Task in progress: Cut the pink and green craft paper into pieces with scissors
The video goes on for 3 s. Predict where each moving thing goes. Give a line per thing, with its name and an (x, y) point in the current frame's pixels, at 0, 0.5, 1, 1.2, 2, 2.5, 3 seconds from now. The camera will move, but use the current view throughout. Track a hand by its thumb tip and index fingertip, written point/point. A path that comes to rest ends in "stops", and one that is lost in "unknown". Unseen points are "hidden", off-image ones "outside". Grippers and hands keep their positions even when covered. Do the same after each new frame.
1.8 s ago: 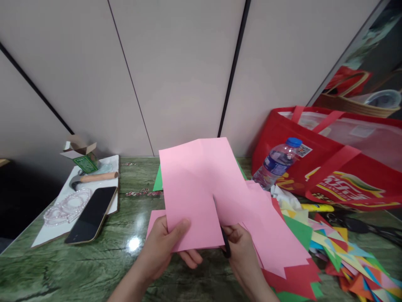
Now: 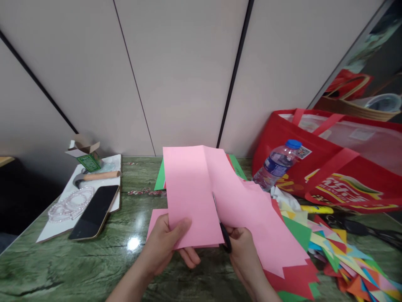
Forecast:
creased pink paper sheet: (206, 195) (169, 171) (184, 239) (179, 262) (185, 223) (229, 184) (206, 200)
small black-handled scissors: (223, 230) (214, 243) (252, 220) (242, 222) (240, 226) (252, 230) hidden
left hand: (196, 220)/(198, 237) (164, 202)/(164, 198) (153, 230)/(157, 223) (153, 232)/(163, 209) (140, 216)/(154, 196) (207, 281)/(207, 204) (225, 275)/(229, 249)
right hand: (213, 230)/(224, 244) (198, 259)/(201, 233) (242, 213)/(241, 208) (238, 215)/(222, 217) (228, 224)/(223, 214) (244, 214)/(244, 212) unknown

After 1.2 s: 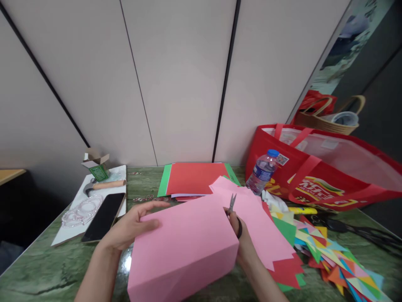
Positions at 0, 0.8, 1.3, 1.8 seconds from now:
creased pink paper sheet: (183, 248) (187, 218) (222, 186) (204, 199)
small black-handled scissors: (234, 216) (233, 221) (244, 225) hidden
left hand: (163, 223)/(169, 208) (152, 210)/(162, 196) (204, 253)/(204, 201) (219, 255)/(223, 237)
right hand: (230, 211)/(218, 214) (222, 219)/(219, 213) (236, 212)/(237, 211) unknown

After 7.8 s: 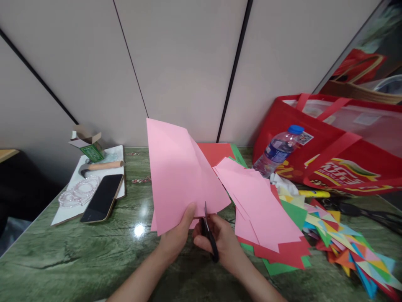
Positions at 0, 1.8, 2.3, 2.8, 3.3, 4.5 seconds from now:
creased pink paper sheet: (182, 178) (182, 178) (182, 179) (186, 180) (190, 182) (190, 181)
left hand: (191, 204)/(186, 198) (191, 205)/(193, 203) (193, 204)/(192, 203) unknown
right hand: (192, 242)/(200, 229) (192, 236)/(196, 227) (191, 235)/(199, 228) (192, 236)/(203, 236) (195, 235)/(198, 224) (194, 231)/(201, 232)

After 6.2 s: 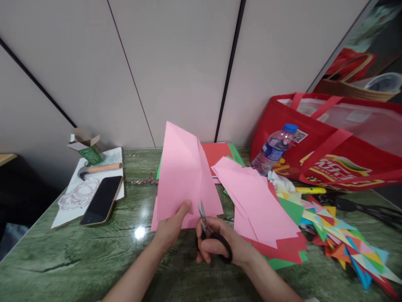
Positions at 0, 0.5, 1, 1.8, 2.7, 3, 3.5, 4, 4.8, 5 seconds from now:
creased pink paper sheet: (187, 176) (189, 170) (195, 167) (196, 171) (200, 175) (231, 174) (234, 196) (212, 186) (195, 181) (195, 192)
small black-handled scissors: (207, 233) (208, 228) (208, 226) (216, 223) (215, 230) (208, 228) (215, 219) (215, 227) (248, 203) (244, 201)
left hand: (187, 201)/(184, 209) (188, 199)/(188, 194) (190, 200)/(191, 196) (193, 209)/(196, 203) (184, 211)/(185, 190) (168, 201)/(179, 178) (197, 206)/(198, 189) (185, 191)/(186, 192) (176, 197)/(176, 179) (185, 202)/(184, 189)
right hand: (201, 247)/(200, 239) (200, 235)/(193, 206) (199, 233)/(193, 203) (201, 222)/(199, 215) (198, 226)/(201, 198) (199, 223)/(200, 199) (202, 219)/(204, 206) (202, 222)/(205, 207) (238, 194)/(241, 188) (233, 194)/(234, 190)

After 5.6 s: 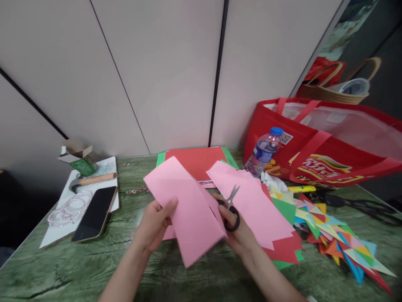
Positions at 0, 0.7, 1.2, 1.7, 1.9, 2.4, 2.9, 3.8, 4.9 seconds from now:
creased pink paper sheet: (187, 208) (190, 194) (188, 190) (184, 188) (182, 181) (188, 184) (196, 189) stops
small black-handled scissors: (229, 208) (242, 205) (239, 203) (222, 216) (207, 232) (208, 232) (213, 236) (216, 243) (216, 245)
left hand: (179, 202)/(182, 202) (171, 203)/(173, 199) (168, 198)/(167, 198) (164, 197)/(164, 195) (166, 196)/(165, 195) (173, 199)/(172, 201) (178, 205)/(178, 210) (178, 206)/(177, 213) (179, 207)/(175, 218)
right hand: (220, 206)/(215, 198) (226, 199)/(232, 192) (224, 200)/(229, 194) (210, 215)/(213, 202) (195, 237)/(192, 217) (194, 240)/(192, 223) (196, 239)/(195, 221) (196, 240)/(197, 221) (197, 232)/(195, 220)

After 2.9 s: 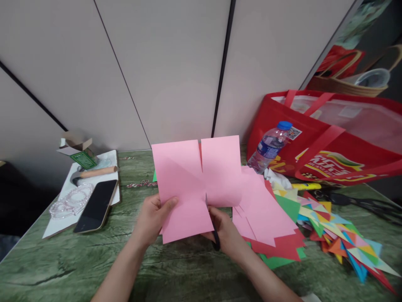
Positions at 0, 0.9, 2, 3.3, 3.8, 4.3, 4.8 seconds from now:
creased pink paper sheet: (197, 185) (198, 186) (198, 186) (202, 190) (202, 190) (200, 192) (192, 195)
small black-handled scissors: (214, 232) (217, 239) (217, 241) (218, 243) (218, 230) (218, 222) (214, 223)
left hand: (178, 200)/(179, 205) (179, 201)/(177, 208) (179, 202)/(175, 212) (183, 204)/(179, 211) (184, 204)/(180, 210) (183, 207)/(181, 209) (178, 205)/(178, 209)
right hand: (196, 235)/(195, 216) (196, 235)/(198, 216) (197, 227)/(196, 215) (200, 225)/(201, 215) (200, 223)/(202, 218) (202, 221)/(200, 216) (203, 230)/(196, 216)

